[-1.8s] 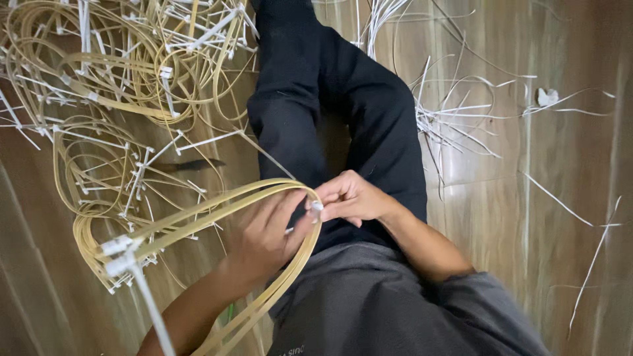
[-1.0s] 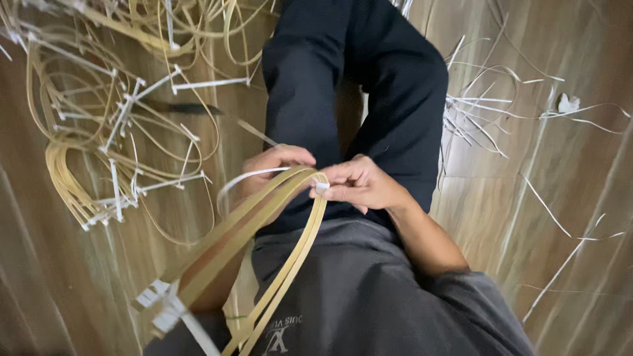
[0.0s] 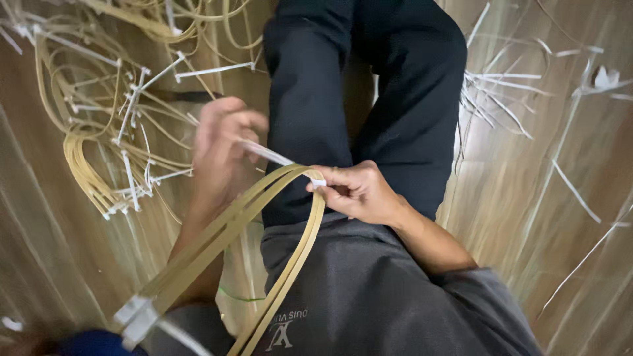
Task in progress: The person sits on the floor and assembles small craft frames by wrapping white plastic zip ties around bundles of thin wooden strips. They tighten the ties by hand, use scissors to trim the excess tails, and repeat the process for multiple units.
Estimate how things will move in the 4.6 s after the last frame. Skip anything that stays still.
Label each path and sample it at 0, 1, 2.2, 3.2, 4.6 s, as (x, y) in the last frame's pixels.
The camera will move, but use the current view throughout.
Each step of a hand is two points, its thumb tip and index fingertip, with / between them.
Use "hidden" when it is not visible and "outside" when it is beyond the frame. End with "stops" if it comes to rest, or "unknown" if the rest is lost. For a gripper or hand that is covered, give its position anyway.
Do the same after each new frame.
arched wooden strip frame with white crossbars: (282, 180) (122, 187) (218, 84) (244, 86) (247, 129)
black-handled scissors: hidden hidden (293, 140) (288, 136) (333, 133)
white plastic tie strip: (265, 152) hidden (293, 54) (298, 73) hidden
left hand: (231, 114)/(233, 105) outside/(15, 171) (177, 150)/(207, 164) (203, 154)/(229, 168) (219, 205)/(224, 195)
right hand: (322, 190)/(307, 169) (426, 166)/(428, 173) (290, 165)/(310, 134) (291, 162)/(309, 133) (346, 166)/(365, 135)

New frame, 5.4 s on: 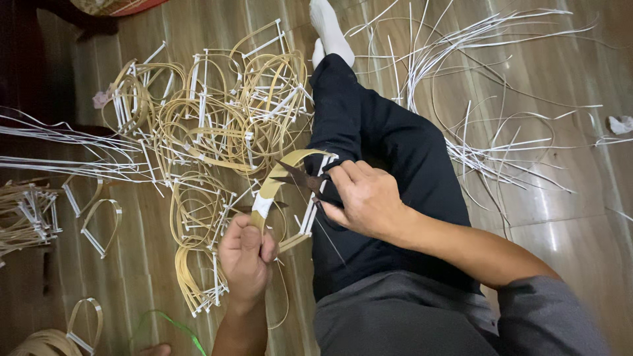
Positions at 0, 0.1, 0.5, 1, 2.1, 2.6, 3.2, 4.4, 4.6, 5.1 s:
arched wooden strip frame with white crossbars: (271, 183) (269, 183) (265, 175) (266, 173) (339, 187) (340, 185) (340, 181) (345, 189) (344, 184) (328, 131)
white plastic tie strip: hidden hidden hidden hidden hidden hidden (475, 191) (449, 153) (482, 153) (381, 163)
left hand: (247, 227)/(262, 229) (245, 227)/(260, 228) (239, 222)/(258, 222) (243, 221)/(262, 221) (294, 205)/(303, 218) (294, 201)/(304, 214) (295, 197)/(303, 210) (299, 208)/(307, 223) (296, 204)/(303, 220) (306, 186)/(307, 188)
right hand: (323, 204)/(333, 176) (322, 202)/(333, 176) (317, 200)/(329, 183) (314, 198)/(330, 187) (437, 252)/(446, 262) (457, 206)/(461, 209) (476, 204)/(479, 201) (449, 179)/(459, 175) (489, 158)/(490, 156) (398, 151)/(402, 135)

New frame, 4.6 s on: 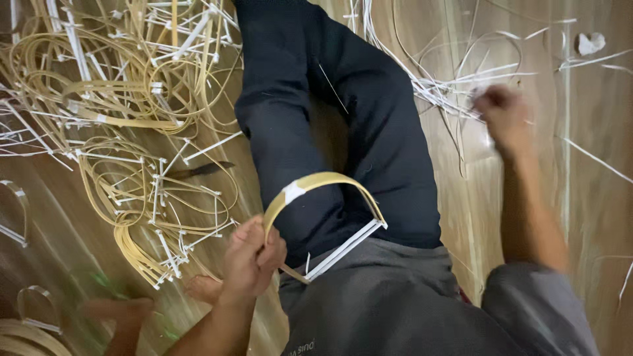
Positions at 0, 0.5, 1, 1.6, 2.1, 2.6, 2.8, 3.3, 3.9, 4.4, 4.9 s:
arched wooden strip frame with white crossbars: (309, 182) (273, 143) (225, 152) (285, 161) (288, 162) (307, 173) (314, 173) (316, 171) (350, 200) (340, 204) (368, 202)
white plastic tie strip: (471, 94) (357, 193) (321, 169) (287, 242) (286, 228) (291, 239) (295, 239) (295, 240) (326, 256) (339, 265) (301, 226)
left hand: (251, 222)/(264, 241) (256, 231)/(260, 225) (222, 225)/(230, 227) (272, 234)/(266, 234) (264, 232)/(265, 231) (277, 231)/(281, 237) (278, 231)/(283, 235) (281, 230)/(288, 237) (297, 251)/(307, 264) (290, 254)/(303, 266) (302, 241)/(321, 244)
right hand: (478, 100)/(480, 97) (381, 181)/(385, 153) (329, 160)/(325, 143) (296, 247)/(290, 234) (296, 234)/(301, 233) (302, 250)/(309, 245) (308, 252)/(316, 245) (308, 256)/(317, 247) (306, 221)/(300, 217) (308, 218)/(301, 212) (299, 219)/(298, 212)

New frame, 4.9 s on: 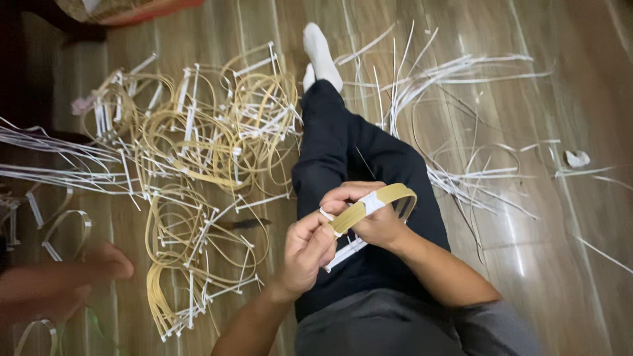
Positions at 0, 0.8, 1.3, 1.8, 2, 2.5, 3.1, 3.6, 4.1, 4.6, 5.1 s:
arched wooden strip frame with white crossbars: (376, 201) (371, 164) (335, 158) (341, 167) (325, 165) (339, 162) (347, 171) (385, 195) (359, 130) (319, 136) (330, 152)
white plastic tie strip: (327, 215) (301, 193) (299, 242) (306, 251) (312, 251) (339, 211) (337, 212) (329, 204) (308, 197) (318, 211) (305, 242)
left hand: (326, 226)/(339, 234) (344, 230)/(340, 238) (302, 189)/(308, 204) (311, 209)/(312, 216) (297, 204)/(300, 212) (310, 208)/(310, 213) (319, 214)/(327, 224) (340, 224)/(350, 230) (341, 213)/(344, 210) (322, 196)/(316, 197) (308, 195)/(313, 209)
right hand: (327, 206)/(326, 205) (326, 228)/(328, 217) (327, 233)/(318, 227) (325, 225)/(325, 220) (337, 245)/(333, 238) (355, 228)/(354, 195) (347, 214)/(348, 222) (329, 197)/(332, 194) (335, 217)/(330, 190) (343, 213)/(341, 211) (339, 210)/(337, 207)

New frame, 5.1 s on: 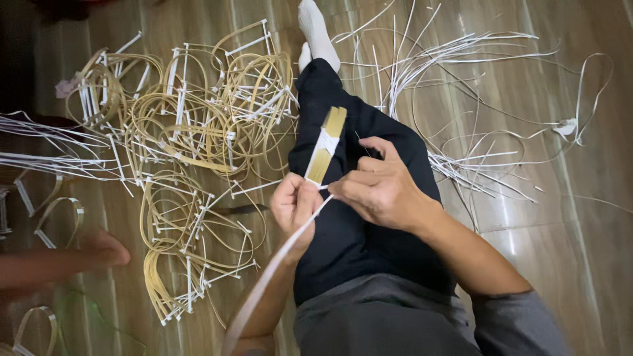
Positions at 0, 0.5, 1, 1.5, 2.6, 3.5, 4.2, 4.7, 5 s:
arched wooden strip frame with white crossbars: (329, 138) (291, 137) (386, 173) (340, 140) (308, 119) (289, 132) (345, 145) (372, 169) (357, 120)
white plastic tie strip: (302, 230) (314, 180) (342, 193) (333, 187) (280, 245) (315, 193) (336, 203) (315, 186) (274, 178)
left hand: (306, 183)/(310, 198) (280, 188)/(280, 194) (344, 214)/(348, 219) (319, 190)/(324, 190) (307, 185)/(302, 188) (269, 180)/(276, 196) (321, 206)/(323, 216) (329, 212)/(340, 212) (333, 196)/(337, 194)
right hand: (338, 199)/(337, 195) (397, 175)/(400, 141) (339, 178)/(335, 178) (338, 188)/(333, 164) (318, 232)/(316, 227) (337, 221)/(326, 208) (346, 199)/(342, 195) (326, 187)/(325, 175) (334, 211)/(330, 190)

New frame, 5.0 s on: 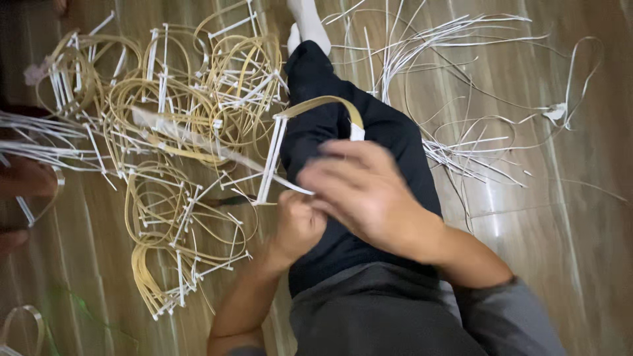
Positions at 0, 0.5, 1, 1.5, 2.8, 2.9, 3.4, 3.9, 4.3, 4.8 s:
arched wooden strip frame with white crossbars: (348, 109) (297, 113) (302, 147) (241, 126) (303, 210) (300, 209) (313, 211) (304, 214) stops
white plastic tie strip: (262, 170) (312, 218) (303, 230) (264, 176) (366, 231) (370, 240) (319, 215) (315, 216) (318, 210) (319, 211)
left hand: (324, 188)/(328, 186) (301, 179)/(294, 181) (283, 195)/(286, 204) (213, 175)/(211, 176) (321, 206)/(317, 197) (328, 205)/(325, 199) (319, 261)/(318, 254) (320, 224)/(317, 219) (322, 211)/(322, 206) (321, 211)/(322, 202)
right hand: (325, 205)/(320, 183) (330, 213)/(321, 204) (315, 210)/(307, 204) (321, 232)/(309, 206) (335, 201)/(321, 190) (332, 202)/(318, 191) (332, 205)/(320, 196) stops

